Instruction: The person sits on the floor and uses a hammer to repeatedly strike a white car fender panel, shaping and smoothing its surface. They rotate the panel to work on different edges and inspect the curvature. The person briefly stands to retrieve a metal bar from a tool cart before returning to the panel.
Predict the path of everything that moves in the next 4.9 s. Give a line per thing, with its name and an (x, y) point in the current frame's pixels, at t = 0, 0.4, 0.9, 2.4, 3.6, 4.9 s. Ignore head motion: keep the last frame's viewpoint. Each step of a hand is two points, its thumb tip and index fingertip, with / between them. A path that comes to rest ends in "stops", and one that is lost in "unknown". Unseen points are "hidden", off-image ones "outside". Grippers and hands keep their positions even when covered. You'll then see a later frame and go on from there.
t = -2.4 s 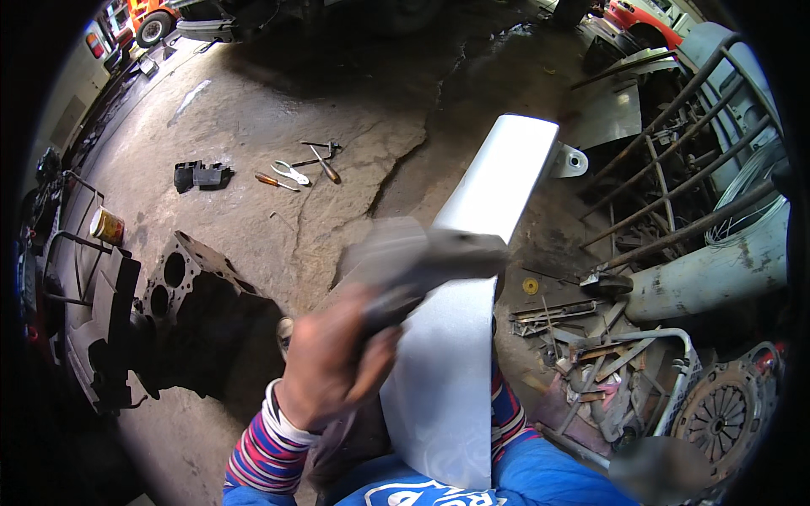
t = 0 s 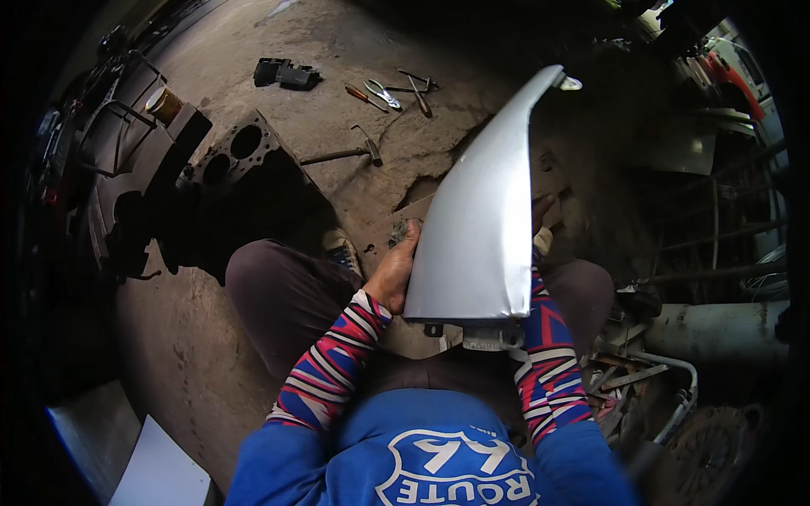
white car fender panel: (481, 221) (432, 197) (438, 174) (485, 162) (486, 166) (477, 201)
left hand: (414, 217)/(446, 237) (373, 208)/(406, 213) (385, 205)/(420, 206) (393, 127)/(437, 148) (434, 184)/(405, 161) (455, 235)/(438, 244)
right hand: (545, 194)/(518, 190) (493, 224)/(461, 227) (540, 160)/(499, 149) (568, 153)/(523, 144) (529, 163)/(503, 168) (480, 226)/(483, 234)

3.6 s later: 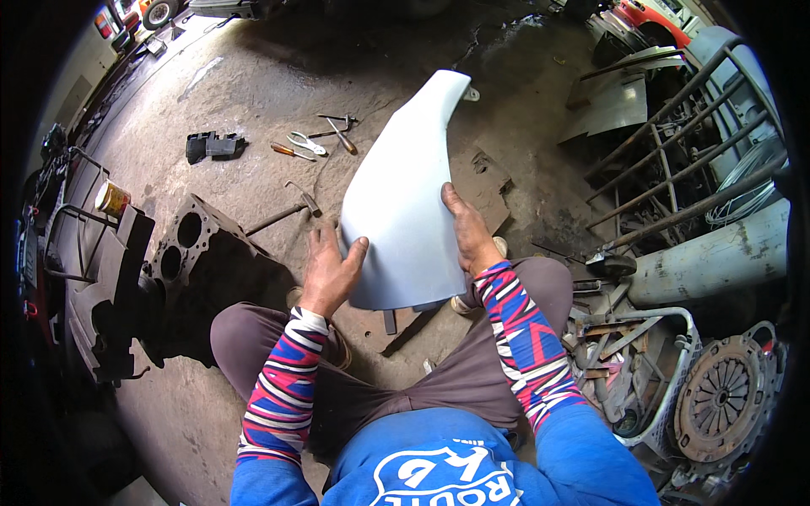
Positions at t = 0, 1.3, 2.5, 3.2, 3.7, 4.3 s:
white car fender panel: (405, 202) (418, 229) hidden hidden hidden hidden
left hand: (358, 237)/(329, 220) (395, 277)/(384, 288) outside outside outside (600, 6)/(591, 7)
right hand: (446, 186)/(426, 196) (425, 254)/(432, 259) (635, 82)/(636, 97) (623, 43)/(623, 47) (611, 15)/(609, 20) (621, 30)/(618, 33)

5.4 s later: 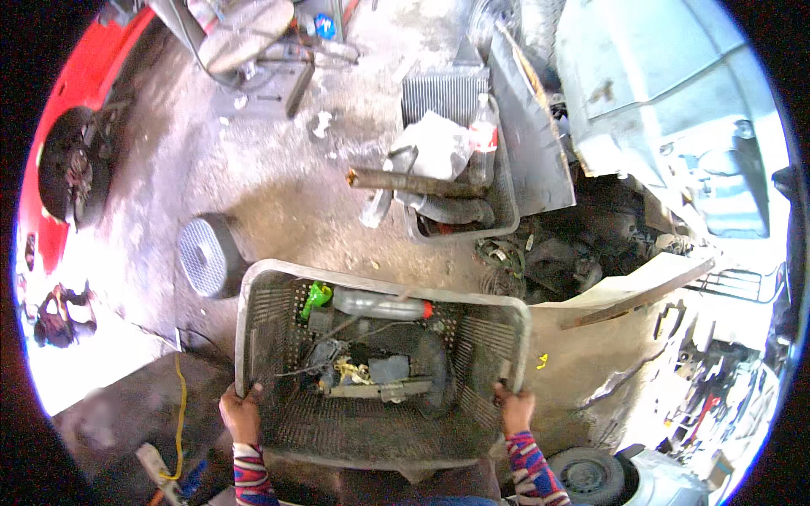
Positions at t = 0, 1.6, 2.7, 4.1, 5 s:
grey plastic crate of parts: (380, 364) (489, 151) (489, 151) (482, 145) (488, 139)
long rusty metal pipe: (418, 183) (418, 183) (418, 183) (254, 43) outside
left hand: (258, 385)/(248, 387) (159, 240)/(171, 237) (156, 152)/(159, 154) (144, 77)/(161, 64) outside
right hand: (500, 384)/(504, 386) (445, 318)/(433, 337) (349, 185)/(353, 199) (432, 169)/(458, 186) (403, 229)/(427, 264)

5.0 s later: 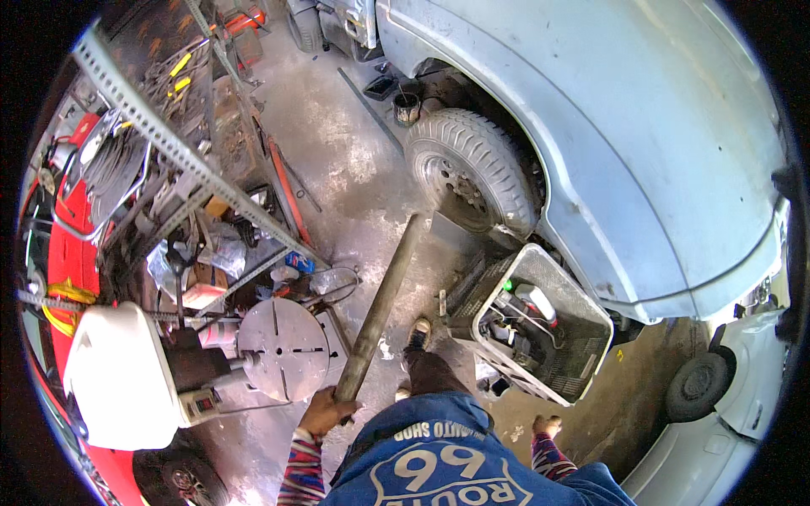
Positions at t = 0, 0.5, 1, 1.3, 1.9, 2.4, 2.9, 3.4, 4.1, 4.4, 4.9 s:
long rusty metal pipe: (380, 310) (435, 132) hidden hidden hidden hidden hidden hidden hidden hidden hidden
rusty metal toolbox with hinged lid: hidden (227, 116) (227, 116) (227, 116) (227, 116) (227, 116) (227, 116) (227, 116) (226, 105) (223, 91) (220, 79)
small brass padlock: hidden hidden hidden hidden hidden hidden (239, 97) (239, 97) (240, 97) (240, 83) (274, 82)
left hand: (361, 404)/(353, 401) (438, 180)/(438, 188) (503, 123)/(500, 142) (413, 197)/(413, 210) (314, 200)/(318, 216) (289, 195)/(289, 204) (256, 122)/(262, 126) (245, 112)/(248, 117) (244, 99)/(241, 109) (236, 92)/(238, 98) (198, 110)/(198, 115)
right hand: (536, 414)/(554, 415) (522, 401)/(533, 404) (459, 390)/(461, 395) (455, 339)/(456, 343) (449, 211)/(450, 215) (387, 119)/(387, 124) (297, 89)/(301, 91) (247, 109)/(247, 107) (243, 100)/(243, 103) (240, 90)/(239, 93) (276, 88)/(275, 89)

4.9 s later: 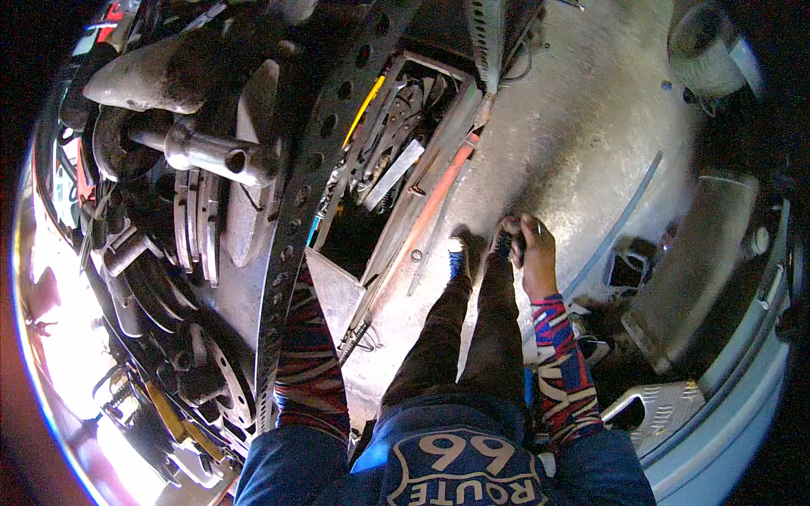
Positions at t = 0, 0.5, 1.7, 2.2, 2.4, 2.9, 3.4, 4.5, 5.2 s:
rusty metal toolbox with hinged lid: (373, 164) (386, 160) (386, 160) (386, 160) (386, 160) (386, 160) (386, 160) (373, 173) (348, 171)
bent flat metal bar tool: hidden hidden hidden (334, 253) (359, 264) (464, 240) (536, 294) (569, 317) (549, 319)
small brass padlock: (516, 240) (532, 293) (470, 257) (405, 202) (421, 214) (469, 250) hidden hidden hidden
left hand: (281, 186)/(286, 178) (374, 199)/(363, 195) (381, 205)/(374, 186) (313, 282)/(327, 280) (308, 308)/(320, 315) (386, 269)/(385, 262) (352, 184)/(348, 174) (276, 211)/(272, 206) (249, 216)/(246, 211)
right hand: (511, 237)/(515, 221) (532, 275)/(524, 281) (456, 258)/(455, 256) (399, 218)/(391, 205) (379, 223)/(379, 220) (501, 211)/(476, 224) (559, 263)/(542, 281) (583, 287)/(572, 307) (561, 291)/(552, 310)

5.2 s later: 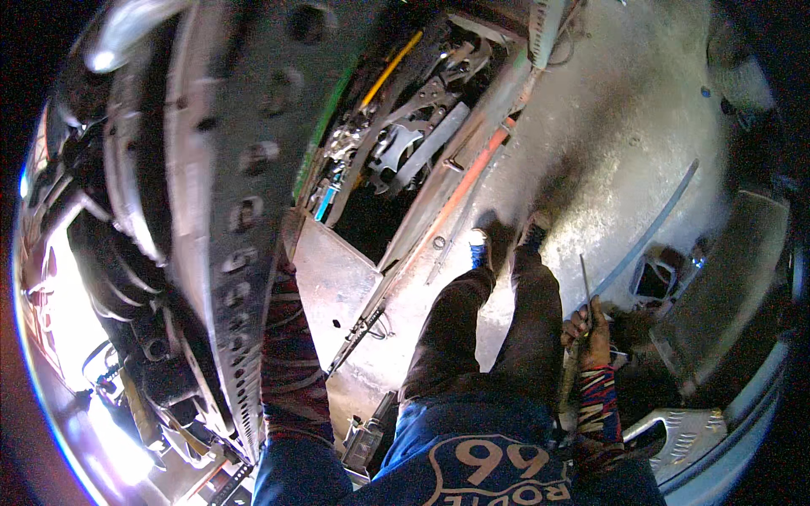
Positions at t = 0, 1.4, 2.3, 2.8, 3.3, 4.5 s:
rusty metal toolbox with hinged lid: (373, 139) (430, 156) (430, 156) (430, 156) (430, 156) hidden
bent flat metal bar tool: (582, 326) (388, 365) (472, 415) (493, 390) (497, 382) (439, 463)
left hand: (257, 185)/(256, 180) (423, 362)/(415, 350) (489, 423)/(494, 427) (506, 396)/(513, 398) (513, 386)/(519, 386) (437, 466)/(453, 462)
right hand: (598, 296)/(587, 316) (478, 182)/(476, 180) (483, 125)/(481, 136) (460, 115)/(464, 126) (473, 118)/(470, 124) (342, 398)/(347, 388)

